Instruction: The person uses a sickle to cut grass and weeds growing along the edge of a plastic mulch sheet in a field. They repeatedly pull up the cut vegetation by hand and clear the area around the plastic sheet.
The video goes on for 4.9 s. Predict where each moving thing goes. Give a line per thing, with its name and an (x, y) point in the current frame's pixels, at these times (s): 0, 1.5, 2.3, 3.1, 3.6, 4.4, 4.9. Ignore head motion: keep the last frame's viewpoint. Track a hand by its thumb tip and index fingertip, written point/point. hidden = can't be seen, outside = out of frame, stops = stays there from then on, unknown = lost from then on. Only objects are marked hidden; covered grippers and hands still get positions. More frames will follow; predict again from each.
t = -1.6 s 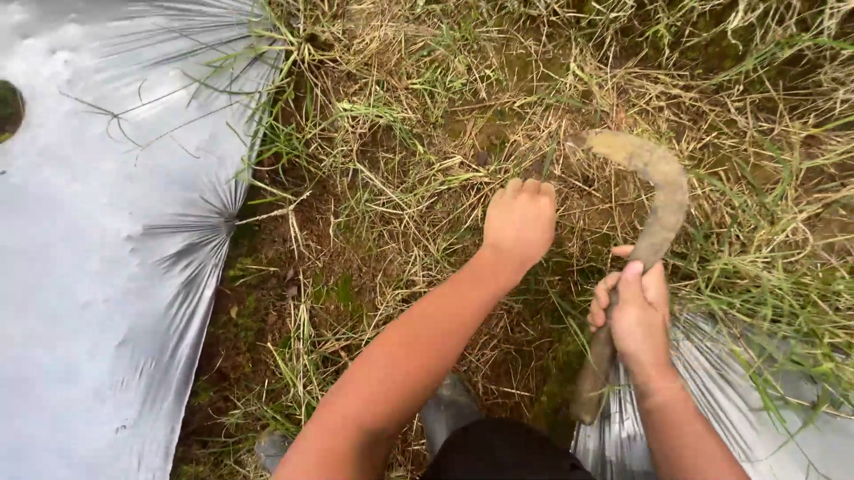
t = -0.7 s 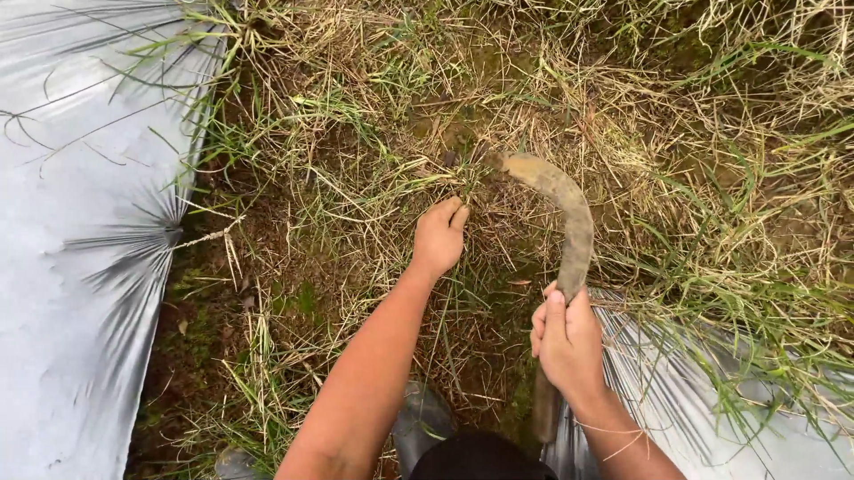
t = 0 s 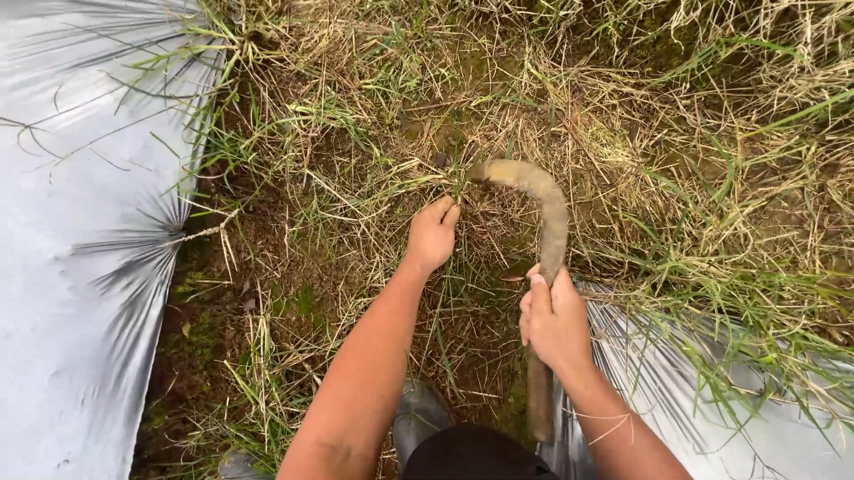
curved sickle with wooden handle: (551, 260) (542, 268) (564, 270) (521, 267) (562, 260) (597, 260) (553, 272)
clump of green and dry grass: (443, 184) (428, 193) (420, 193) (418, 191) stops
left hand: (455, 206)/(450, 198) (435, 227)/(423, 218) (420, 228)/(421, 229) (425, 220)/(432, 233) (475, 230)/(441, 227) (463, 236)/(416, 208) (443, 293)/(458, 282)
right hand: (542, 279)/(526, 277) (529, 297)/(515, 294) (545, 295)/(533, 302) (512, 287)/(497, 291) (549, 281)/(531, 281) (571, 289)/(555, 290) (533, 301)/(522, 300)

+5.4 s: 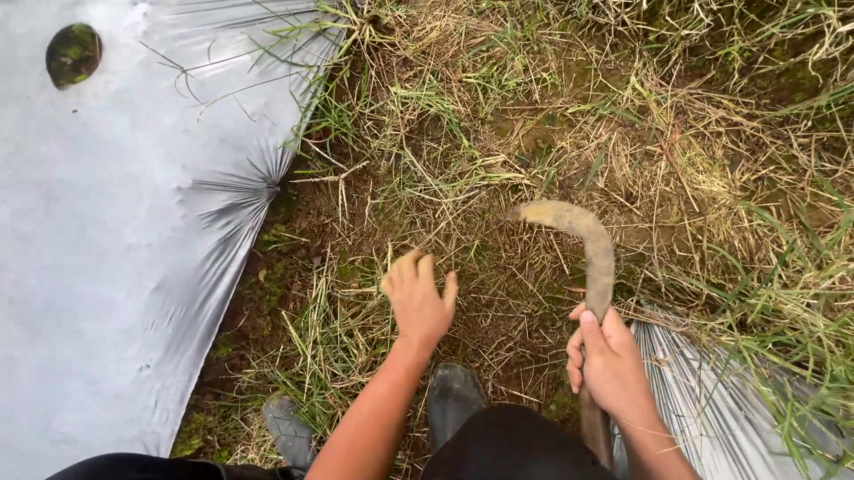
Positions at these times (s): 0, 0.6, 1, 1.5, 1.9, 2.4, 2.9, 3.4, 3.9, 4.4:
curved sickle with wooden handle: (598, 296) (563, 295) (585, 290) (566, 292) (662, 278) (627, 272) (603, 274) (605, 270) (605, 274) (599, 275)
clump of green and dry grass: (500, 180) (500, 180) (500, 180) (500, 180) (500, 180) (524, 167) (508, 171) (506, 167) (504, 170) (502, 172)
left hand: (455, 272)/(436, 263) (460, 252)/(464, 253) (459, 245)/(462, 249) (454, 253)/(461, 254) (521, 260)/(501, 270) (521, 210)/(534, 195) (498, 202)/(512, 196) (495, 202)/(509, 203) stops
right hand: (584, 313)/(568, 320) (552, 313)/(538, 324) (567, 312)/(552, 319) (555, 316)/(540, 327) (632, 296)/(617, 297) (595, 293)/(590, 289) (581, 298)/(570, 299) (584, 293)/(570, 293) (580, 300)/(567, 297) (578, 297)/(566, 301)

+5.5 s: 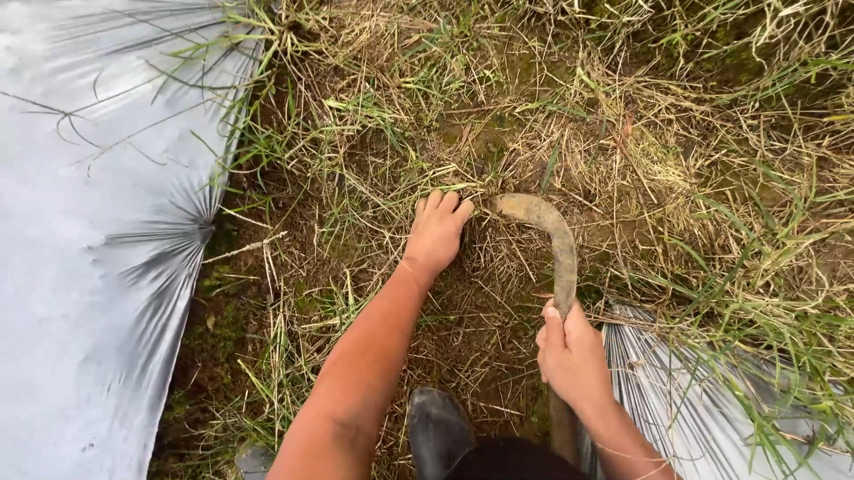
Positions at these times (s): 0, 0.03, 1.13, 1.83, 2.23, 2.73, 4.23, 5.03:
curved sickle with wooden handle: (564, 291) (565, 288) (587, 280) (569, 269) (557, 273) (554, 274) (585, 280) (597, 268)
clump of green and dry grass: (451, 188) (451, 188) (467, 174) (462, 176) (461, 178) (460, 178) (434, 233) (455, 215)
left hand: (438, 224)/(464, 219) (439, 224)/(465, 218) (456, 201)/(482, 176) (470, 187)/(465, 188) (469, 189)/(466, 190) (470, 189)/(466, 190) (441, 249)/(450, 243) (486, 239)/(486, 224)
right hand: (554, 311)/(541, 319) (549, 311)/(537, 321) (563, 305)/(549, 305) (549, 293)/(534, 290) (542, 297)/(526, 298) (542, 296)/(526, 302) (554, 304)/(539, 307) (570, 288)/(553, 288)

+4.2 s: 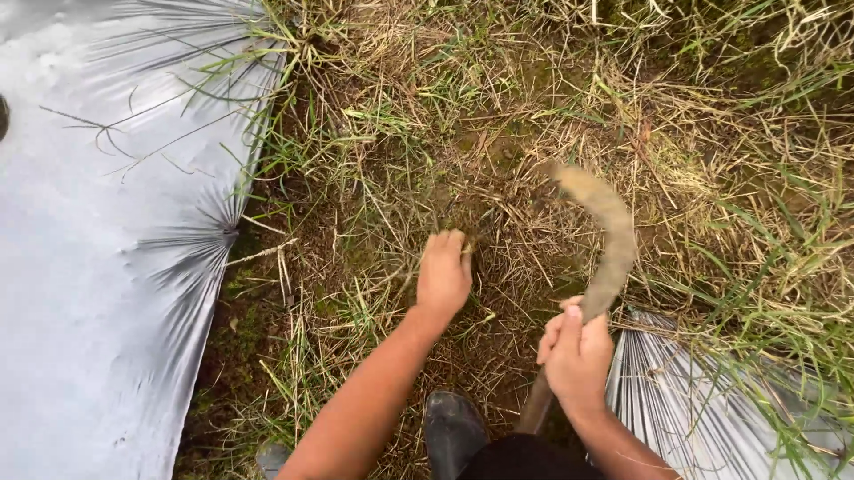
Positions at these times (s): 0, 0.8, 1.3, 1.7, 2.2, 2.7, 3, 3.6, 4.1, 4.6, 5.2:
curved sickle with wooden handle: (604, 287) (616, 275) (619, 276) (617, 276) (623, 287) (624, 286) (647, 273) (564, 276) (543, 280) (430, 254) (350, 210)
clump of green and dry grass: (451, 237) (473, 221) (483, 221) (488, 223) (475, 273) (494, 331) hidden hidden hidden hidden hidden
left hand: (459, 254)/(468, 248) (503, 245)/(503, 229) (523, 215)/(501, 220) (512, 221)/(504, 230) (515, 295)/(499, 272) (527, 374)/(531, 343) (551, 303)/(559, 265) (396, 420)/(404, 377) (390, 328)/(376, 280) (324, 308)/(301, 268) (344, 304)/(339, 268)
right hand: (573, 310)/(557, 313) (589, 295)/(572, 294) (591, 296)/(573, 295) (594, 295)/(575, 294) (604, 311)/(590, 325) (603, 304)/(593, 318) (625, 291)/(606, 294) (551, 302)/(538, 269) (535, 319)/(521, 292) (459, 289)/(452, 254) (362, 205)/(377, 214)

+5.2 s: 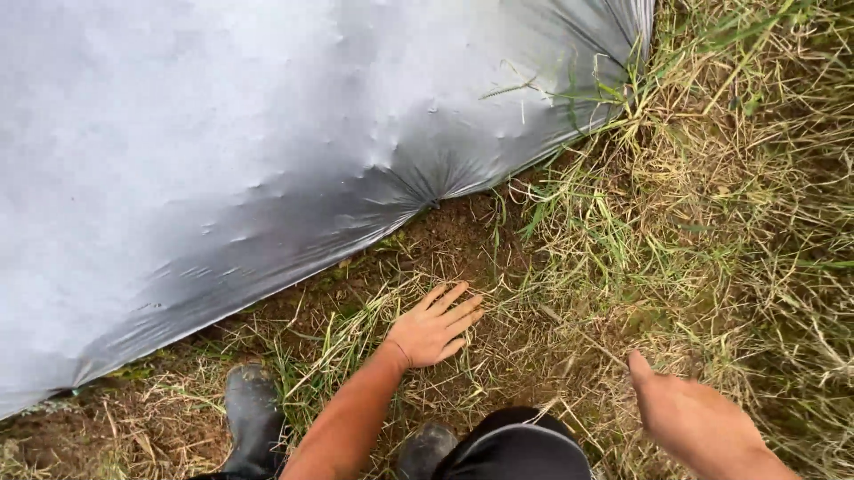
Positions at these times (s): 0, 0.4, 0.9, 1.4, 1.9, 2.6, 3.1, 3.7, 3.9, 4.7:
curved sickle with wooden handle: (614, 357) (617, 371) (615, 379) (625, 408) (590, 421) (642, 448) (648, 427) (647, 403) (650, 401) (662, 424)
tuft of long grass stems: hidden hidden hidden hidden hidden (565, 270) (547, 270) (542, 275) (542, 273) (572, 283)
left hand: (471, 347)/(485, 310) (475, 351)/(490, 313) (485, 345)/(494, 313) (491, 360)/(496, 317) (504, 358)/(499, 315) (559, 299)/(574, 282) (557, 303)/(534, 281) (545, 295)/(542, 293) (545, 295)/(542, 293) (593, 308)/(569, 269)
right hand: (666, 405)/(643, 394) (671, 423)/(634, 381) (645, 415)/(638, 401) (659, 442)/(642, 426) (600, 470)/(589, 436) (632, 479)/(609, 470) (637, 451)/(618, 446) (638, 423)/(616, 427) (637, 420)/(617, 426) (645, 441)/(623, 444)

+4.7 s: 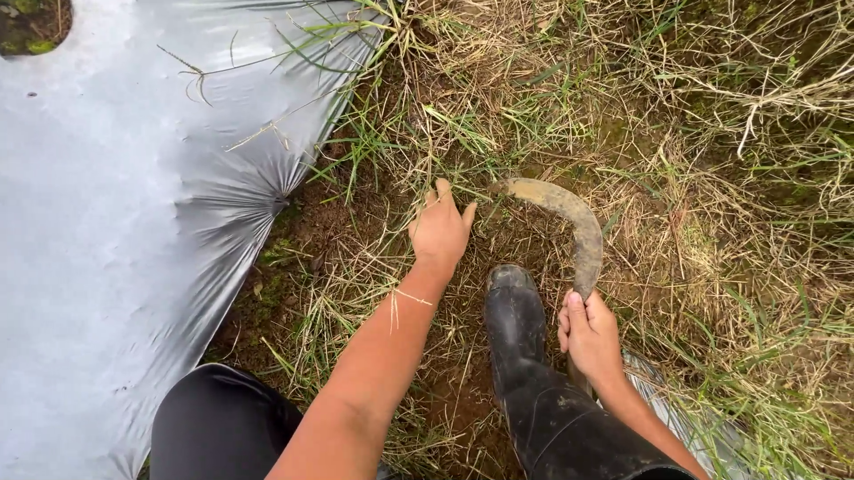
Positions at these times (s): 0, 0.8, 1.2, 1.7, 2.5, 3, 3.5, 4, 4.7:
curved sickle with wooden handle: (587, 269) (579, 273) (552, 238) (516, 231) (549, 261) (544, 260) (516, 241) (503, 249) (512, 251)
tuft of long grass stems: (443, 193) (416, 201) (412, 200) (411, 202) (434, 279) hidden hidden hidden hidden
handful of thin green grass: hidden hidden hidden hidden (427, 177) (409, 186) (405, 210) (398, 213) (394, 214)
left hand: (474, 203)/(437, 184) (417, 208)/(408, 204) (424, 212)/(419, 215) (424, 217)/(424, 220) (450, 308)/(440, 320) (424, 213)/(410, 199) (416, 223)/(409, 234) (407, 229)/(410, 243) (407, 233)/(410, 245)
right hand: (579, 294)/(561, 309) (568, 300)/(559, 320) (550, 262)/(539, 277) (523, 260)/(515, 263) (549, 291)/(546, 297) (543, 285)/(540, 298) (516, 268)/(518, 280) (505, 279)/(511, 287) (510, 280)/(512, 290)

